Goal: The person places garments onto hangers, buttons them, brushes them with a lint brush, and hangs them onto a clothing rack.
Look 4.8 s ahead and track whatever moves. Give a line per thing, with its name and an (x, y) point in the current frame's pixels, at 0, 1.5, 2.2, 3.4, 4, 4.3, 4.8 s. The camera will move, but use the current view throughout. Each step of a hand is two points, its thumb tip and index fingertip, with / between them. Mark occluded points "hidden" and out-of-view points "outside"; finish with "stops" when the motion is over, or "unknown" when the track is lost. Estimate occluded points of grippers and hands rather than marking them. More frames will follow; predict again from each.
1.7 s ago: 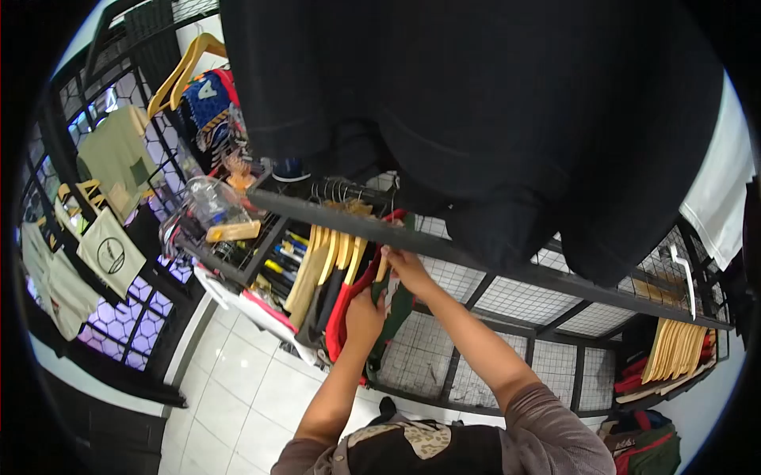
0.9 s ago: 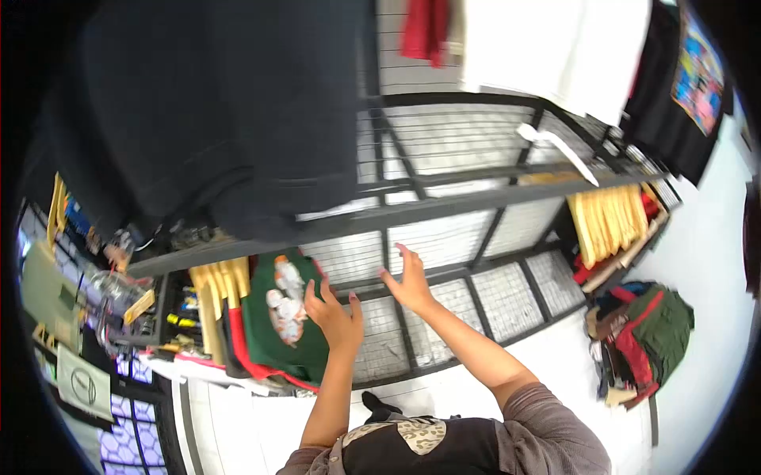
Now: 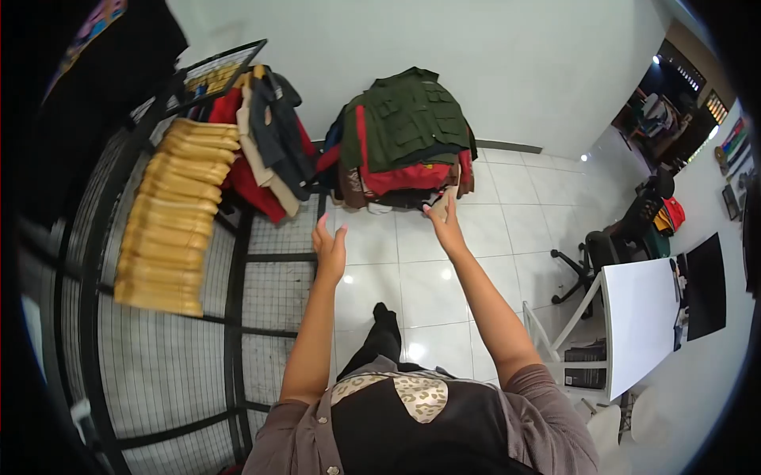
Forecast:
olive green vest with round badge: (414, 116) (409, 113) (409, 125) (406, 118) (351, 294) (332, 381) (286, 441)
wooden hanger: hidden hidden hidden hidden (148, 305) (148, 305) (127, 305)
left hand: (344, 226)/(325, 214) (378, 73)/(373, 77) (373, 92)/(369, 97) (349, 105)/(368, 98) (350, 404)/(345, 391) outside outside
right hand: (425, 208)/(451, 192) (443, 80)/(455, 81) (440, 74)/(442, 76) (468, 54)/(451, 59) (332, 145)/(340, 156) (253, 248)/(270, 254) (153, 328)/(137, 310)

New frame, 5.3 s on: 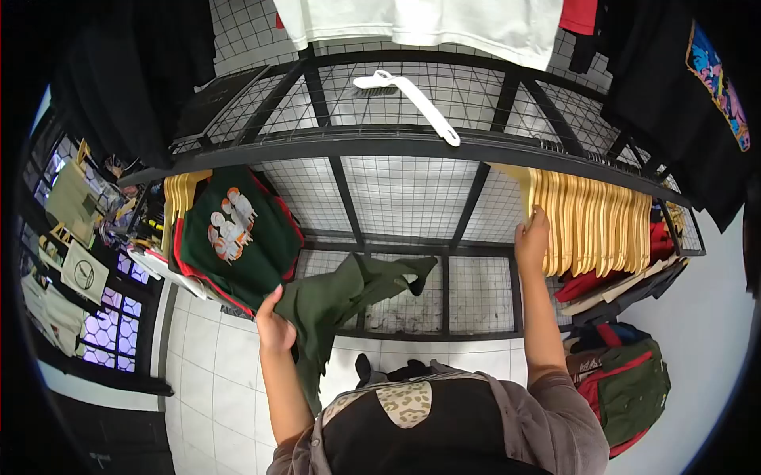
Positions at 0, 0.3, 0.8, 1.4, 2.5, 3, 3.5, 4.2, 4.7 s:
olive green vest with round badge: (339, 303) (313, 275) (300, 266) (315, 277) (339, 319) (325, 316) (318, 293) (305, 307) (343, 315)
wooden hanger: (524, 184) (517, 185) (465, 268) (424, 277) (394, 256) (333, 281) (283, 241) (330, 274) (363, 267)
left hand: (276, 288)/(297, 283) (251, 253)/(272, 249) (247, 221)/(275, 221) (289, 243)/(308, 249) (335, 297)/(319, 288) (275, 318)/(262, 305) (251, 294)/(242, 285) (272, 306)/(269, 291) (337, 288)/(330, 271)
right hand: (526, 224)/(536, 206) (504, 220)/(516, 207) (467, 291)/(472, 283) (417, 298)/(423, 288) (418, 279)/(436, 267) (421, 243)/(420, 240) (379, 303)/(378, 293) (318, 250)/(320, 260) (347, 223)/(365, 254)

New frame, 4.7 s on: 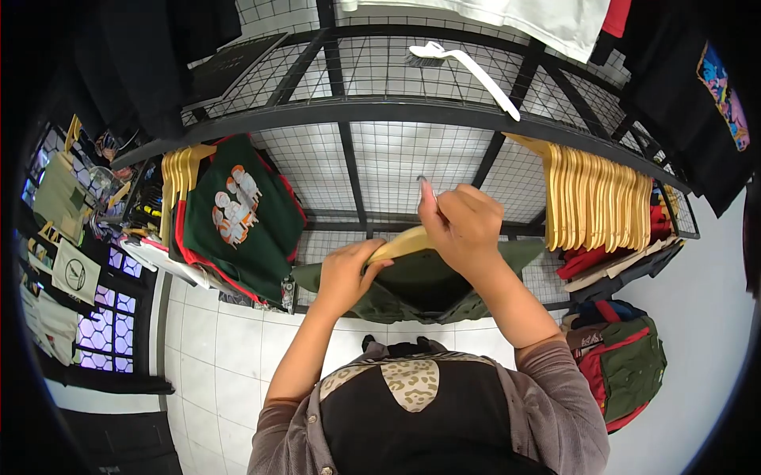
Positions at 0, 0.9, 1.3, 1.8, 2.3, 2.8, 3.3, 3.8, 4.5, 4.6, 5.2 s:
olive green vest with round badge: (410, 289) (384, 229) (386, 224) (384, 232) (394, 223) (403, 239) (401, 239) (394, 238) (377, 222) (375, 224) (392, 237)
wooden hanger: (410, 240) (397, 161) (402, 153) (397, 165) (403, 161) (403, 161) (403, 161) (403, 161) (407, 148) (406, 150) (411, 154)
white lint brush: (464, 65) (464, 65) (464, 65) (464, 65) (464, 65) (464, 65) (464, 65) (464, 65) (453, 57) (452, 59) (393, 222)
left hand: (389, 262)/(380, 244) (364, 188)/(353, 170) (364, 183)/(356, 163) (364, 188)/(358, 170) (346, 225)/(342, 218) (382, 318)/(370, 299) (388, 312)/(381, 303) (347, 281)/(326, 277) (314, 233)/(300, 228) (311, 232)/(297, 227) (322, 260)/(320, 250)
right hand: (429, 188)/(449, 220) (395, 126)/(421, 78) (391, 113)/(400, 65) (393, 121)/(399, 78) (400, 269)/(401, 266) (380, 299)/(389, 297) (393, 286)/(397, 284) (424, 285)/(421, 274) (480, 75)/(493, 66) (470, 83)/(489, 73) (408, 254)/(418, 236)

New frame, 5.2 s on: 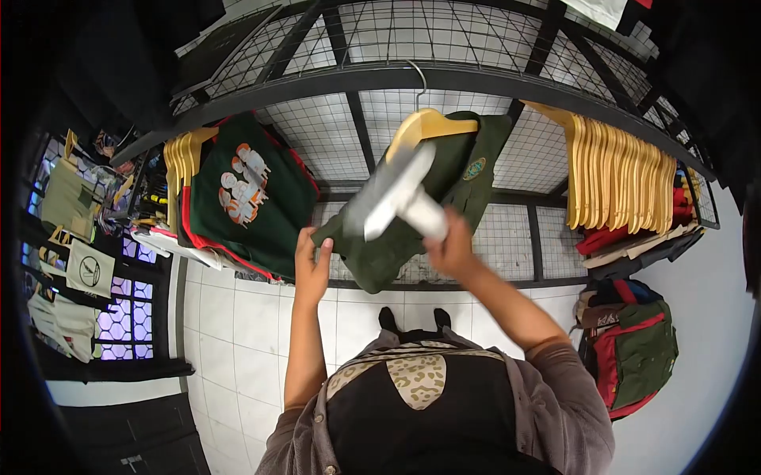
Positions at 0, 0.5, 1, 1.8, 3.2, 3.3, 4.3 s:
olive green vest with round badge: (404, 214) (411, 193) (400, 198) (414, 208) (417, 195) (421, 200) (416, 208)
wooden hanger: (423, 123) (415, 124) (400, 125) (398, 130) stops
white lint brush: (404, 199) (412, 234) (429, 236) (408, 254) (443, 264) (452, 251) (430, 269)
left hand: (329, 241)/(327, 230) (355, 249)/(346, 229) (381, 250)/(374, 244) (394, 263)/(392, 253) (406, 256)/(403, 250) (413, 260)/(410, 253) (403, 281)/(395, 271)
right hand: (420, 235)/(431, 216) (403, 270)/(412, 258) (422, 261)/(429, 252) (411, 278)/(416, 271) (449, 288)/(449, 284) (440, 272)/(442, 269) (433, 288)/(438, 287)

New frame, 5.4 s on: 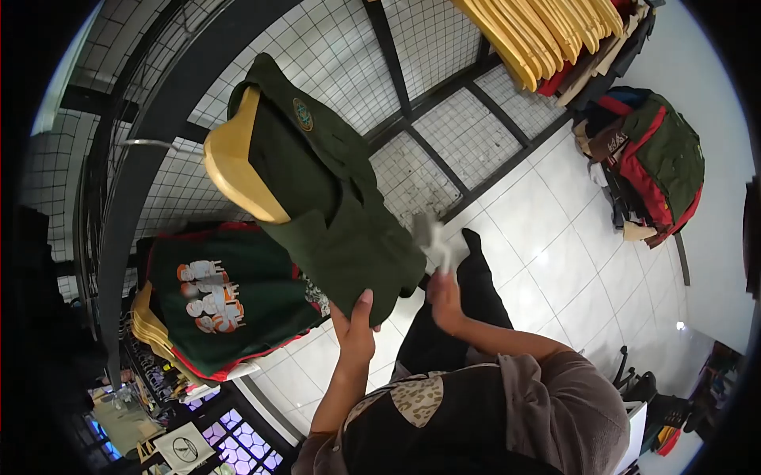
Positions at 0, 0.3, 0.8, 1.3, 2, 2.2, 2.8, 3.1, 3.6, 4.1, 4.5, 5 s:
olive green vest with round badge: (333, 208) (332, 201) (320, 207) (325, 214) (309, 215) (307, 211) (307, 214) (313, 204) (318, 211) (298, 210) (310, 182) (355, 200)
wooden hanger: (228, 157) (229, 149) (234, 149) (244, 153) (241, 167) (242, 165) (238, 177) (231, 180) (234, 181) (214, 188) (216, 178) (216, 199)
white lint brush: (435, 243) (433, 289) (397, 278) (382, 256) (396, 178) (371, 88) (353, 80) (365, 219) (374, 193) (386, 132) (436, 225) (433, 196)
left hand: (366, 294)/(353, 271) (362, 285)/(344, 263) (301, 305)/(320, 270) (283, 313)/(304, 285) (266, 329)/(243, 297) (283, 286)/(248, 260) (252, 270)/(232, 260) (240, 271)/(225, 266) (253, 271)/(240, 263) (207, 258)/(166, 256) (359, 91)/(340, 65) (409, 138)/(373, 127)
right hand: (436, 279)/(432, 281) (441, 292)/(448, 294) (419, 300)/(422, 284) (406, 272)/(412, 269) (406, 206)/(414, 207) (373, 130)/(380, 128) (353, 118)/(360, 118) (393, 239)/(393, 223) (381, 227)/(389, 217) (394, 162)/(405, 156) (443, 244)/(455, 240) (441, 214)/(446, 220)

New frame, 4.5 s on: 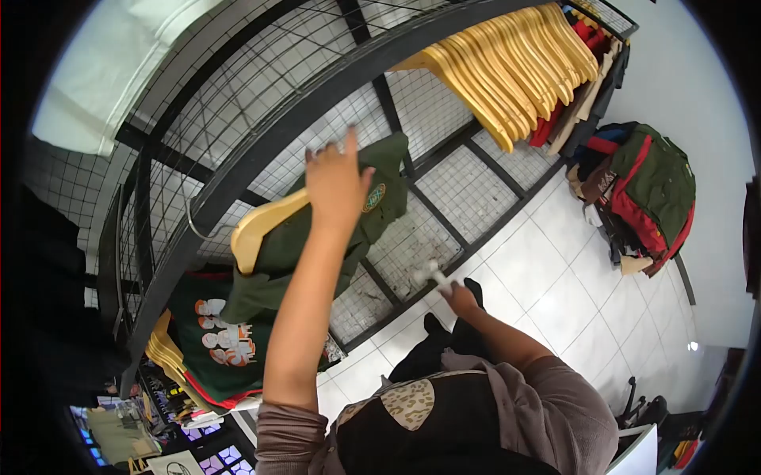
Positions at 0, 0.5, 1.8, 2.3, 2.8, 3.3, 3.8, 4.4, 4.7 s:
olive green vest with round badge: (327, 237) (361, 253) (387, 244) (373, 264) (390, 259) (402, 267) (342, 276) (326, 260) (339, 247)
wooden hanger: (253, 228) (254, 245) (260, 248) (252, 254) (270, 247) (269, 245) (255, 248) (255, 232) (258, 237)
white lint brush: (434, 275) (431, 250) (458, 280) (399, 290) (440, 289) (476, 287) (414, 273) (374, 307) (386, 278)
left hand: (364, 167)/(350, 145) (402, 205)/(375, 196) (424, 226)/(390, 220) (416, 260)/(388, 244) (427, 282)/(403, 261) (417, 292)/(397, 270) (370, 295)/(372, 280) (345, 311)/(310, 311) (337, 321)/(315, 318)
right hand: (440, 292)/(452, 289) (438, 266)/(443, 271) (458, 303)/(468, 301) (418, 302)/(417, 293) (433, 280)/(431, 269) (489, 299)/(491, 295) (440, 285)/(440, 283) (401, 312)/(397, 305) (406, 293)/(404, 286)

